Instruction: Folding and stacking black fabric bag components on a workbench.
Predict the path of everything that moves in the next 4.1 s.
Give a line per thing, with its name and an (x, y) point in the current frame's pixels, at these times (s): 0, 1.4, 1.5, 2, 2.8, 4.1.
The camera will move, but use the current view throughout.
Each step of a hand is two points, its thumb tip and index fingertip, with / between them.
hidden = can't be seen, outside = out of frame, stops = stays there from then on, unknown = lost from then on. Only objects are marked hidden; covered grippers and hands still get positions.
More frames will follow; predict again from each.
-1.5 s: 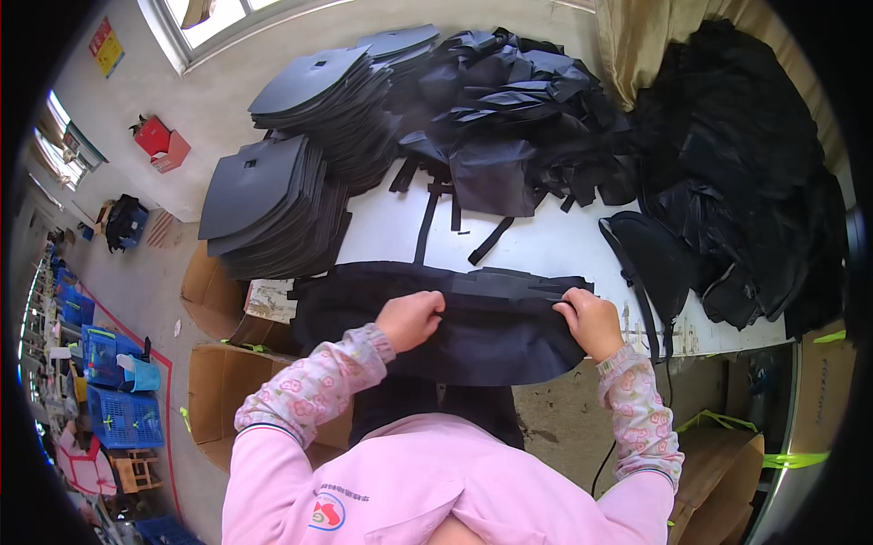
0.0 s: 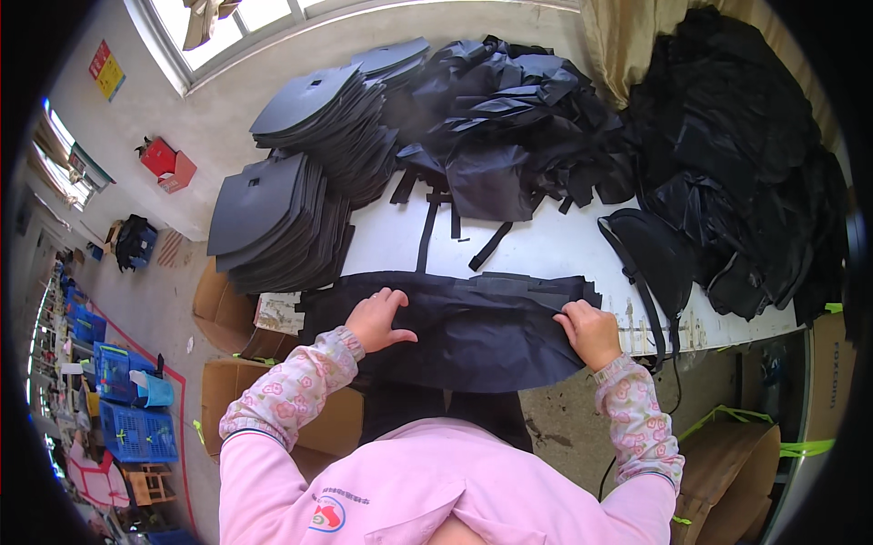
black fabric panel with strap: (461, 334) (441, 329) (427, 333) (446, 330) (421, 331) (434, 333)
gray slotted foam pad: (256, 203) (256, 203) (256, 203) (256, 203) (252, 204) (344, 208)
left hand: (408, 325)/(402, 306) (307, 296)/(303, 286) (365, 303)/(345, 274) (416, 318)/(397, 288) (275, 238)/(257, 211) (284, 260)/(293, 237)
right hand: (558, 319)/(571, 319) (505, 348)/(497, 296) (465, 311)/(452, 254) (499, 360)/(505, 308) (454, 308)/(446, 301) (459, 272)/(460, 268)

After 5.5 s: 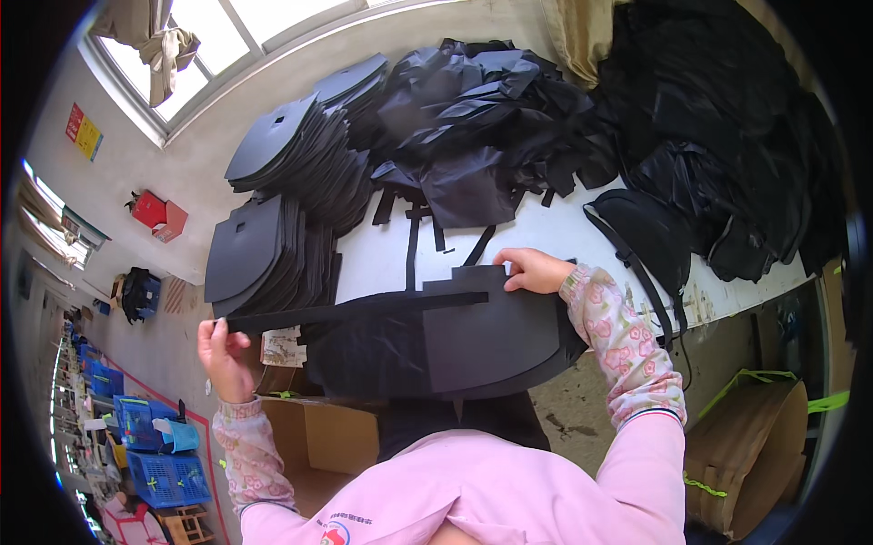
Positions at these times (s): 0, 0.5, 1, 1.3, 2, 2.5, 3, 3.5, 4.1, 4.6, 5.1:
black fabric panel with strap: (402, 347) (383, 336) stops
gray slotted foam pad: (491, 331) (492, 345) (494, 351) (496, 354) (508, 336) (505, 343) stops
black fabric panel with strap: (467, 188) (467, 188) (467, 188) (467, 188) (467, 188) (472, 191) (452, 198) (391, 273) (363, 275) (396, 260) (400, 252)
left hand: (220, 322)/(220, 328) (452, 315)/(456, 286) (485, 333)/(507, 301) (483, 326)/(503, 288) (488, 401)/(503, 343) (476, 341)/(479, 314) (406, 254)/(415, 255) (369, 260)/(383, 243) (293, 268)/(309, 245) (398, 255)/(389, 232) (396, 251)/(385, 234)
right hand: (507, 290)/(497, 268) (510, 327)/(500, 293) (517, 328)/(513, 296) (518, 329)/(516, 295) (533, 314)/(539, 287) (500, 208)/(510, 206) (445, 236)/(457, 228) (432, 264)/(435, 265) (434, 262)/(438, 248) (411, 281)/(421, 259) (427, 247)/(420, 214)

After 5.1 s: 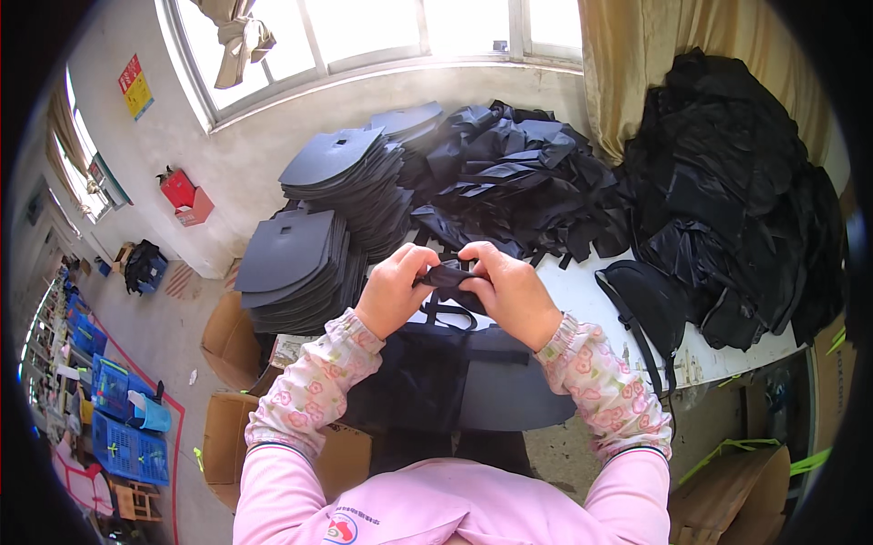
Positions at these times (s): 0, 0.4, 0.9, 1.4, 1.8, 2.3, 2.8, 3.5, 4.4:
black fabric panel with strap: (447, 282) (433, 279) (432, 422) (458, 378) (454, 380) (423, 378) (429, 381) (440, 377) (377, 373)
gray slotted foam pad: (285, 251) (285, 251) (285, 251) (285, 251) (285, 251) (285, 251) (287, 249) (401, 304) (462, 381)
left hand: (438, 283)/(432, 266) (386, 262)/(388, 246) (311, 381)/(309, 371) (363, 355)/(352, 347) (345, 359)/(345, 347) (384, 345)/(369, 345) (298, 279)/(284, 260) (351, 344)/(366, 316) (338, 315)/(336, 316)
right hand: (468, 283)/(469, 254) (487, 321)/(500, 312) (561, 478)/(556, 466) (569, 356)/(575, 344) (513, 427)/(504, 376) (440, 372)/(427, 320) (432, 362)/(429, 345) (435, 305)/(437, 304) (493, 344)/(482, 321)

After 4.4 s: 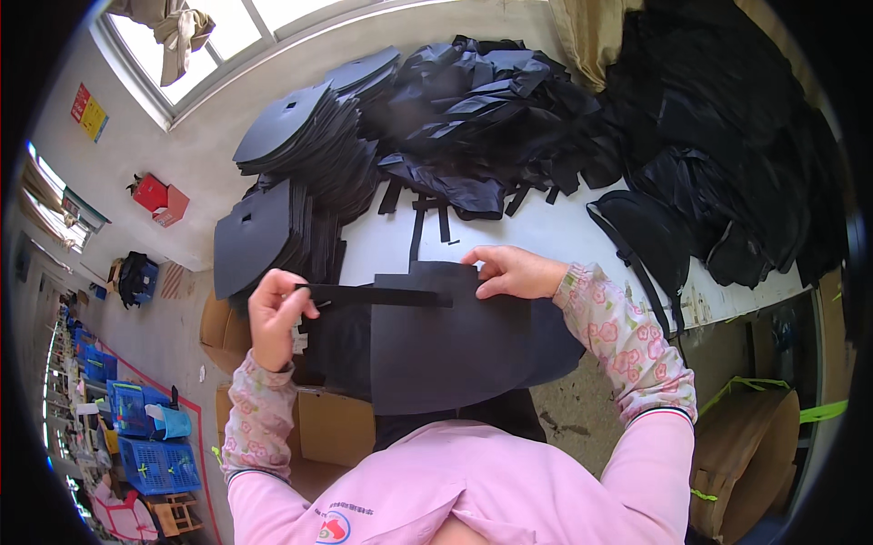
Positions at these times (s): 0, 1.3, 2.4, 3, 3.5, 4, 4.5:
black fabric panel with strap: (352, 347) (390, 352) stops
gray slotted foam pad: (450, 341) (500, 336) stops
black fabric panel with strap: (447, 184) (447, 184) (427, 231) (423, 215) (355, 247) (445, 244) (401, 334)
left hand: (304, 291)/(302, 292) (494, 311)/(518, 273) (423, 248)/(416, 235) (328, 167)/(330, 182) (292, 203)/(304, 232) (446, 239)/(439, 218) (312, 306)/(324, 290)
right hand: (479, 296)/(465, 271) (521, 312)/(511, 274) (454, 224)/(460, 218) (487, 203)/(479, 190) (451, 217)/(441, 203) (463, 213)/(466, 206) (518, 443)/(526, 420)

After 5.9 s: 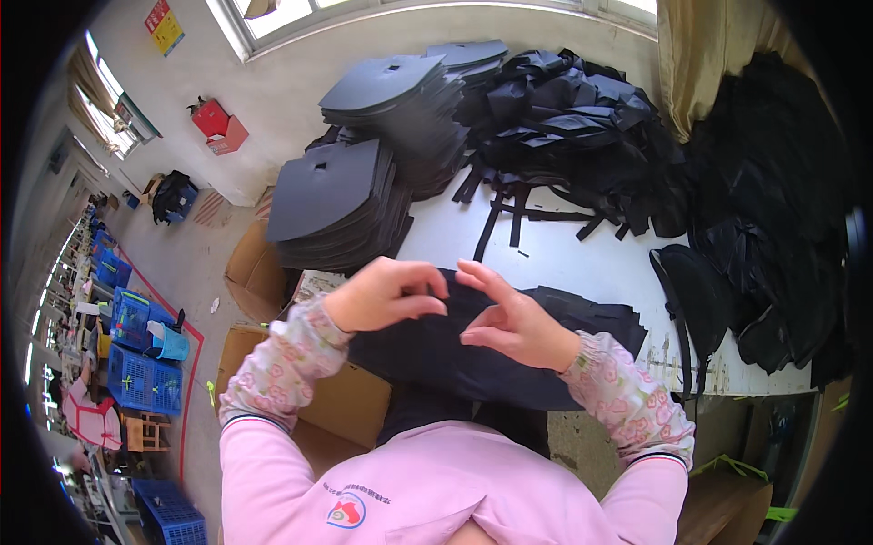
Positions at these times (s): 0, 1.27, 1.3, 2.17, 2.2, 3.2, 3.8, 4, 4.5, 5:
black fabric panel with strap: (457, 347) (481, 351) (481, 351) (606, 330) (605, 329) (419, 296) (558, 381) (562, 384) (429, 328) (445, 340)
gray slotted foam pad: (323, 189) (452, 252) (450, 252) (508, 335) (510, 334) (505, 339) (495, 334) (494, 317) (554, 355) (543, 358)
left hand: (438, 311)/(440, 297) (395, 291)/(407, 271) (391, 288)/(403, 269) (418, 362)/(465, 353) (422, 365)/(470, 357) (446, 367)/(471, 337) (475, 306)/(487, 293) (456, 289)/(454, 280) (320, 252)/(311, 230) (535, 334)/(556, 314)
right hand: (470, 335)/(462, 272) (503, 290)/(503, 283) (504, 294)/(503, 286) (513, 298)/(510, 284) (511, 299)/(508, 284) (539, 311)/(545, 292) (522, 337)/(491, 310) (517, 343)/(499, 303) (576, 337)/(572, 301) (568, 348)/(569, 297)

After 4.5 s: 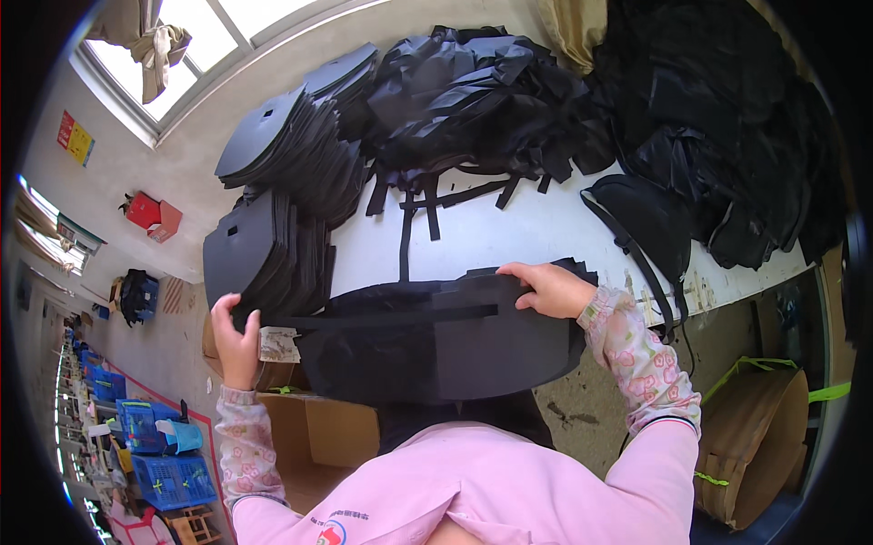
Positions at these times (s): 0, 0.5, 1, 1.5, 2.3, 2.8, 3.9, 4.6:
black fabric panel with strap: hidden hidden hidden hidden hidden hidden (565, 209) (397, 203)
bunch of black fabric pieces: (461, 109) (461, 109) (461, 109) (461, 109) (453, 110) (456, 164) stops
left hand: (253, 316)/(238, 299) (473, 323)/(491, 294) (478, 322)/(498, 295) (490, 318)/(501, 264) (492, 390)/(505, 342) (495, 390)/(508, 340) (471, 287)/(473, 275) (324, 169)/(326, 171)
right hand: (520, 310)/(503, 276) (509, 326)/(488, 276) (514, 314)/(498, 274) (522, 305)/(517, 266) (484, 135)/(469, 84) (474, 201)/(463, 189) (558, 237)/(560, 219) (464, 165)/(455, 157)

